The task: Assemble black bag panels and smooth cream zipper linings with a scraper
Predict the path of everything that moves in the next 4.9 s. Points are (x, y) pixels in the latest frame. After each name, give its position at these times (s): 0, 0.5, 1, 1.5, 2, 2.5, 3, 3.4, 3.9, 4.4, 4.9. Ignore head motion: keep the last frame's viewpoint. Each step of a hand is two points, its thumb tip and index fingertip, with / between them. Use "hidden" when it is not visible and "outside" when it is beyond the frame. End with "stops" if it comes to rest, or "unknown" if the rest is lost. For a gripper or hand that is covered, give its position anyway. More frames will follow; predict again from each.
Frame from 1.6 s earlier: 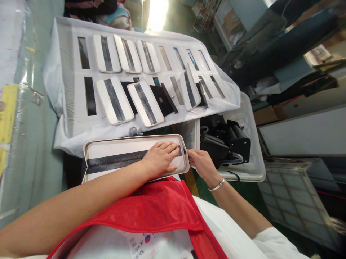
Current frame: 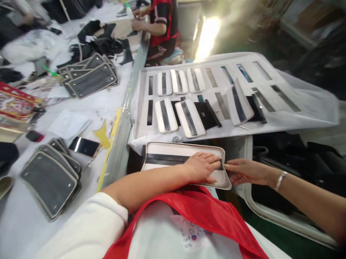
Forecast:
left hand: (214, 181)/(219, 164) (196, 153)/(198, 138) (146, 157)/(140, 159) (152, 152)/(150, 144) (174, 146)/(177, 143) (174, 146)/(178, 143) (176, 147)/(178, 144) (177, 146)/(178, 146) (176, 147)/(180, 145) (175, 148)/(182, 146) (178, 149)/(184, 145)

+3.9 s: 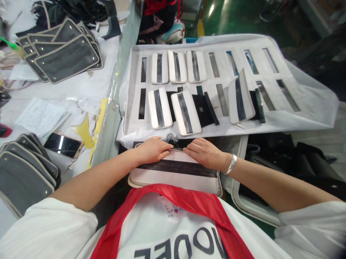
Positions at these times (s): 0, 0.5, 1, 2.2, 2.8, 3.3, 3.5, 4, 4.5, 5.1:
left hand: (169, 152)/(174, 149) (167, 154)/(176, 151) (171, 156)/(178, 150) (186, 154)/(191, 151) (186, 157)/(190, 153) (185, 158)/(194, 153) (164, 152)/(174, 148) (147, 151)/(154, 145) (145, 148)/(151, 143) (143, 153)/(152, 150)
right hand: (189, 153)/(184, 151) (188, 155)/(181, 150) (186, 155)/(183, 153) (204, 155)/(198, 151) (205, 157)/(197, 153) (206, 162)/(201, 156) (201, 158)/(196, 155) (163, 151)/(160, 148) (162, 151)/(159, 150) (166, 153)/(161, 150)

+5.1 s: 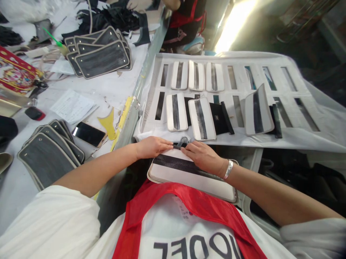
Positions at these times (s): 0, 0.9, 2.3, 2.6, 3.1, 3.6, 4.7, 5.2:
left hand: (165, 151)/(173, 149) (176, 159)/(180, 152) (186, 194)/(184, 191) (185, 189)/(184, 190) (184, 185)/(184, 186) (190, 199)/(193, 196) (196, 197)/(202, 192) (199, 201)/(204, 193)
right hand: (188, 154)/(182, 151) (206, 165)/(202, 157) (196, 194)/(197, 195) (196, 192)/(197, 195) (198, 189)/(198, 190) (212, 197)/(214, 187) (214, 193)/(213, 196) (227, 208)/(226, 205)

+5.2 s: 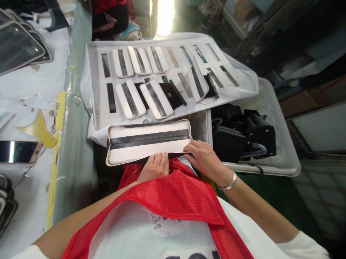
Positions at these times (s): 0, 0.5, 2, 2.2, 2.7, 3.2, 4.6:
left hand: (166, 162)/(168, 154) (170, 159)/(177, 150) (119, 157)/(118, 159) (119, 158)/(120, 154) (132, 171)/(133, 161) (137, 170)/(141, 160) (138, 155)/(141, 154)
right hand: (187, 154)/(186, 153) (183, 147)/(185, 150) (135, 154)/(138, 155) (135, 153)/(137, 155) (142, 153)/(138, 145) (150, 164)/(140, 155) (158, 146)/(155, 146)

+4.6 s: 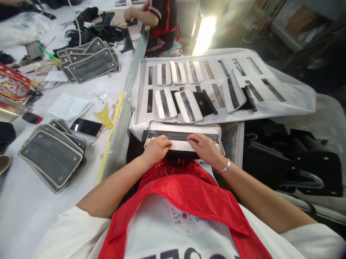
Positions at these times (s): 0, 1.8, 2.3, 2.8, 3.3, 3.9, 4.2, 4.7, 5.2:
black bag with cream striped panel: (184, 137) hidden (188, 137) (203, 136) (188, 138) stops
yellow plastic scraper: (105, 117) (105, 117) (105, 117) (164, 124) (248, 140) (229, 136) stops
left hand: (170, 147)/(173, 147) (133, 130)/(129, 124) (118, 132)/(120, 124) (165, 162)/(184, 157) (218, 124)/(215, 122) (216, 124)/(211, 127) (217, 126)/(211, 128) (217, 122)/(212, 126) (218, 126)/(217, 127)

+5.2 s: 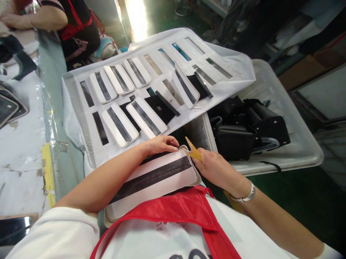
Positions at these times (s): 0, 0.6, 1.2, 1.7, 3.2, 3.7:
yellow plastic scraper: (195, 154) (210, 160) (208, 160) (208, 169) (190, 148) (191, 143)
left hand: (178, 151)/(179, 148) (182, 153)/(186, 150) (181, 152)/(187, 150) (180, 153)/(186, 151) (181, 152)/(179, 148) (179, 151)/(175, 137)
right hand: (194, 158)/(196, 161) (205, 157)/(207, 158) (200, 158)/(203, 158) (201, 167)/(204, 167) (185, 139)/(188, 144) (178, 136)/(184, 141)

